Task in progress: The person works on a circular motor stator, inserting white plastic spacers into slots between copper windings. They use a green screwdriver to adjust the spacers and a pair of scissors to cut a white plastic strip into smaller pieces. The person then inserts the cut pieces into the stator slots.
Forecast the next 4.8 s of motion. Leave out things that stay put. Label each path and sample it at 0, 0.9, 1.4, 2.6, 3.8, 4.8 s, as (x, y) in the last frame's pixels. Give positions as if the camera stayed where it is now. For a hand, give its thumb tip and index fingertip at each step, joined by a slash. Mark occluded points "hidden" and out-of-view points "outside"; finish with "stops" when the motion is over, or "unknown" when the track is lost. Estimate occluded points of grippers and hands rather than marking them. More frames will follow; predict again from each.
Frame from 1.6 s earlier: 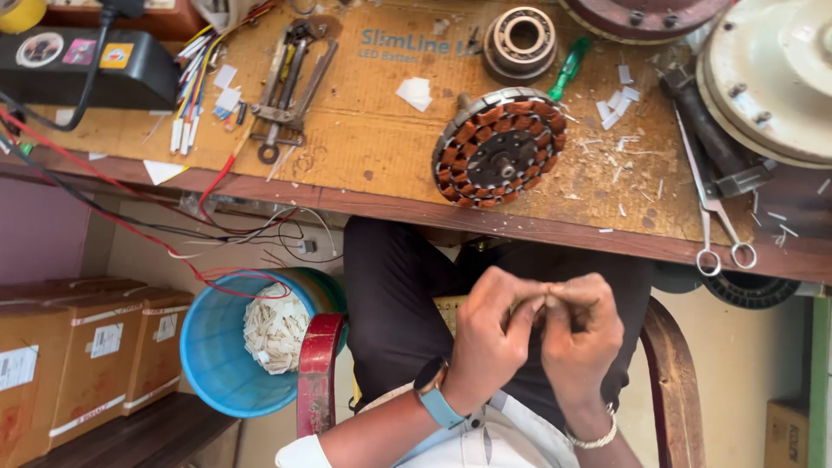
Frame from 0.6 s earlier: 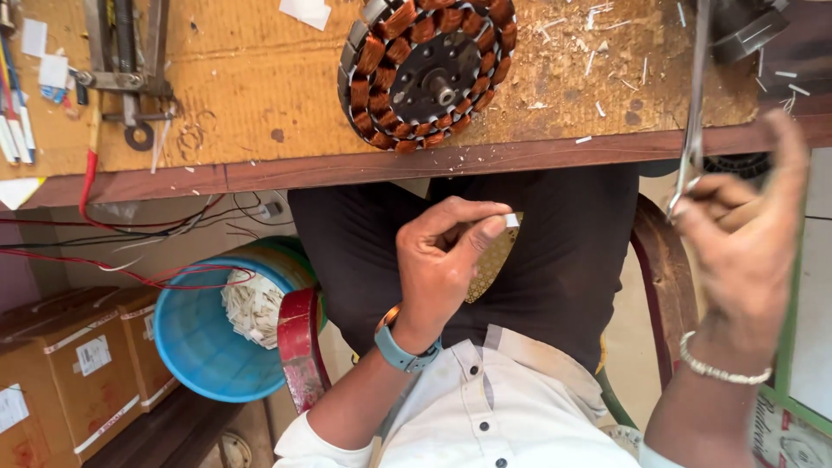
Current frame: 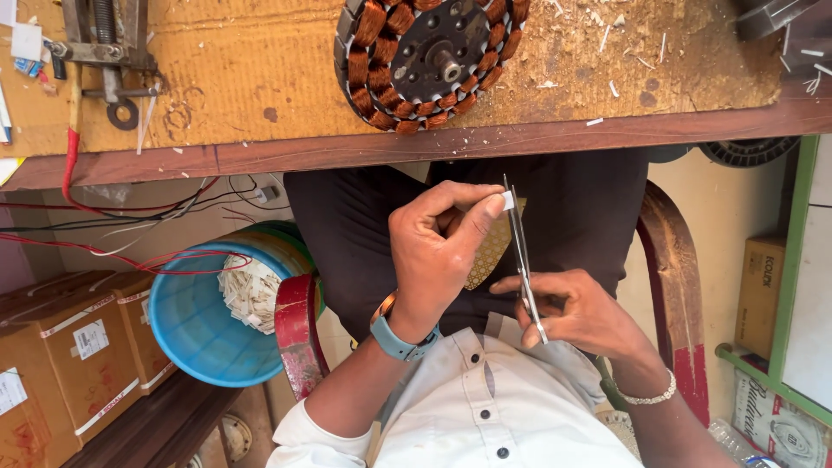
motor stator with copper windings: (432, 49) (432, 49) (432, 49) (432, 49) (490, 55) outside
metal scissors: (523, 266) (591, 240) (726, 98) (740, 15) stops
small white plastic spacer: (508, 200) (497, 190) (502, 204) (551, 243) (716, 141) outside
left hand: (497, 199)/(498, 192) (493, 199)/(495, 178) (508, 210)/(507, 191) (538, 251)/(530, 197) (481, 102)/outside (456, 23)/outside
right hand: (518, 345)/(499, 295) (546, 301)/(541, 270) (697, 175)/(742, 160) (550, 270)/(538, 240) (730, 146)/(707, 149) outside

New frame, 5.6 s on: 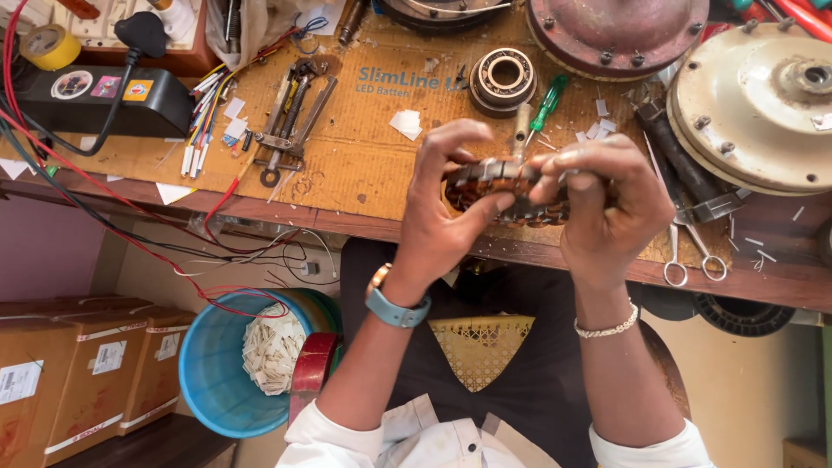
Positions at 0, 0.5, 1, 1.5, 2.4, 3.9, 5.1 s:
motor stator with copper windings: (510, 186) (515, 183) (528, 190) (531, 191) (538, 200) (539, 204) (531, 240)
small white plastic spacer: (567, 175) (582, 185) (556, 188) (539, 195) (544, 201) (543, 223) (545, 257)
left hand: (514, 200)/(489, 144) (521, 200)/(518, 150) (533, 204)/(529, 145) (535, 206)/(541, 162) (537, 216)/(539, 169) (538, 228)/(545, 181) (548, 263)/(521, 221)
right hand: (572, 167)/(566, 162) (578, 176)/(594, 174) (569, 181)/(572, 179) (551, 193)/(552, 185) (560, 202)/(560, 196) (552, 215)/(547, 206) (540, 259)/(560, 214)

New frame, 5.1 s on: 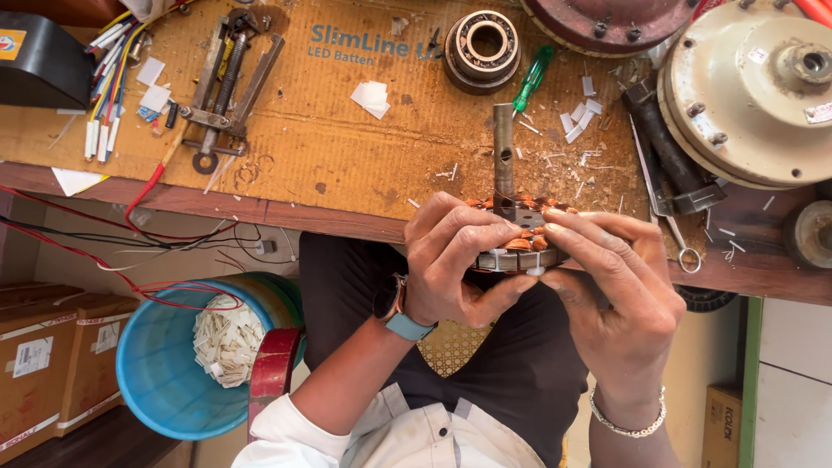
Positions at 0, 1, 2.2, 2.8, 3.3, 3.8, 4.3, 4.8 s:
motor stator with copper windings: (510, 239) (522, 227) (498, 219) (501, 219) (502, 216) (501, 221) (491, 218) (504, 234)
green screwdriver: (529, 86) (529, 86) (663, 205) (656, 225) (655, 257) (647, 287) (710, 248) (674, 259)
left hand: (536, 276)/(510, 227) (542, 258)/(539, 206) (506, 240)/(521, 186) (517, 241)/(523, 186) (523, 232)/(527, 182) (517, 234)/(525, 186) (526, 232)/(512, 188) (526, 253)/(525, 203)
right hand: (529, 272)/(555, 224) (590, 169)/(573, 145) (659, 218)/(766, 136) (630, 230)/(742, 174) (621, 271)/(674, 200) (615, 290)/(662, 236) (725, 263)/(729, 207) (662, 272)/(671, 215)

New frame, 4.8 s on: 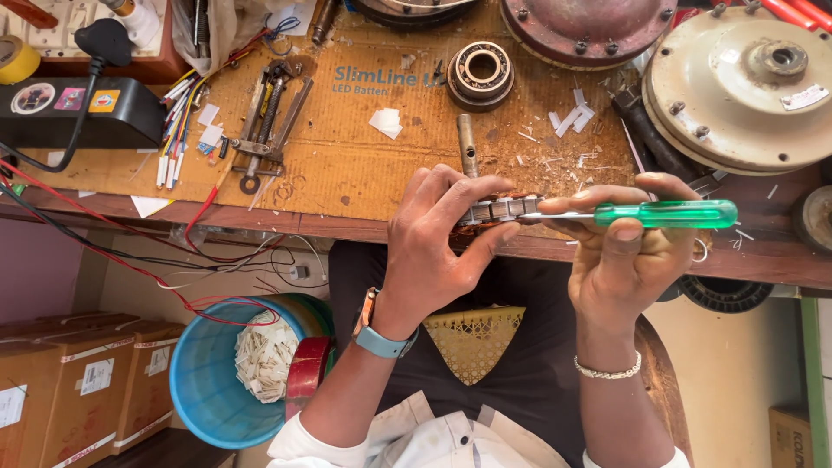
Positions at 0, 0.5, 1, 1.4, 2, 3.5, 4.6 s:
motor stator with copper windings: (491, 212) (491, 212) (483, 213) (486, 214) (487, 212) (480, 260) (481, 261)
green screwdriver: (637, 214) (626, 245) (618, 257) (626, 212) (635, 208) (645, 286) (620, 292)
left hand: (513, 228)/(504, 182) (507, 225)/(503, 181) (502, 226)/(492, 182) (503, 229)/(494, 185) (505, 227)/(495, 182) (485, 287)/(493, 246) (474, 295)/(505, 256)
right hand: (630, 228)/(641, 183) (602, 257)/(612, 223) (586, 259)/(602, 222) (629, 219)/(617, 191) (635, 213)/(620, 187) (621, 290)/(628, 264) (591, 295)/(600, 271)

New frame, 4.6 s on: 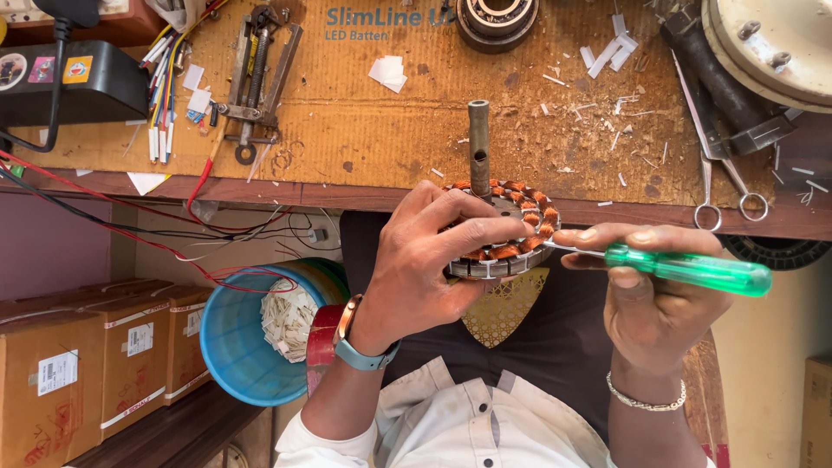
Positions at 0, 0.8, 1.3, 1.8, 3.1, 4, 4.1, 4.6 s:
motor stator with copper windings: (494, 229) (493, 225) (498, 226) (500, 224) (499, 219) (430, 113) (431, 101) (451, 109)
green screwdriver: (660, 265) (653, 229) (640, 210) (672, 276) (658, 198) (666, 164) (648, 162) (632, 167)
left hand: (486, 267)/(521, 224) (510, 265)/(529, 213) (520, 264)/(537, 217) (519, 257)/(531, 213) (526, 241)/(526, 207) (454, 135)/(423, 98) (460, 131)/(434, 90) (468, 133)/(482, 112)
right hand: (624, 267)/(636, 238) (619, 231)/(637, 197) (622, 224)/(635, 175) (640, 278)/(664, 235) (622, 210)/(627, 177) (630, 156)/(655, 149) (610, 158)/(633, 150) (587, 153)/(617, 146)

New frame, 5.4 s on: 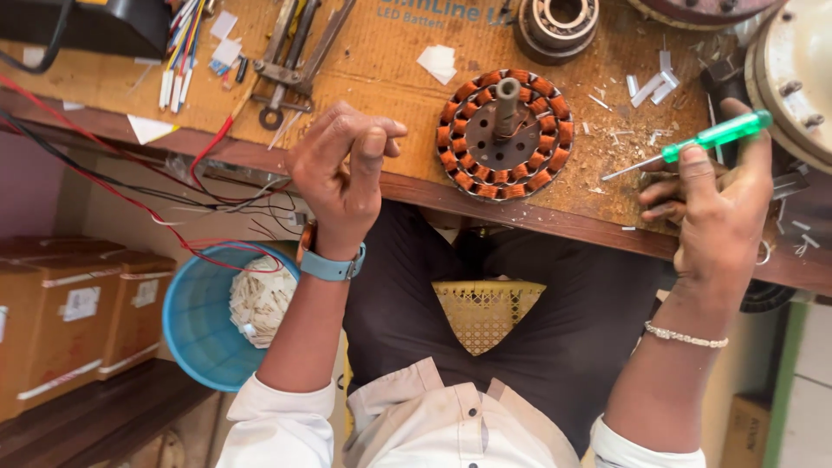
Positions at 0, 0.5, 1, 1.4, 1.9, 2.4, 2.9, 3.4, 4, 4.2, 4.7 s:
motor stator with copper windings: (504, 135) (504, 135) (538, 144) (735, 226) outside outside (628, 158) (524, 108) (545, 117) stops
green screwdriver: (692, 144) (652, 102) stops
round metal bearing stack: (558, 25) (558, 25) (558, 25) (558, 25) (623, 76) (611, 138) (546, 143) hidden hidden hidden hidden
left hand: (380, 123)/(396, 127) (415, 228)/(434, 235) (400, 235)/(421, 243) (527, 114)/(515, 106) (645, 138)/(677, 63) (604, 179)/(663, 101) (422, 296)/(425, 290) (416, 308)/(423, 305) (379, 190)/(377, 184) (411, 64)/(418, 23) (450, 65)/(444, 56)
right hand: (691, 143)/(725, 105) (667, 137)/(657, 128) (540, 106)/(557, 82) outside outside outside (798, 182)/(764, 104) (560, 56)/(577, 26) (729, 153)/(703, 162) (705, 164)/(686, 166) (690, 181)/(680, 170)

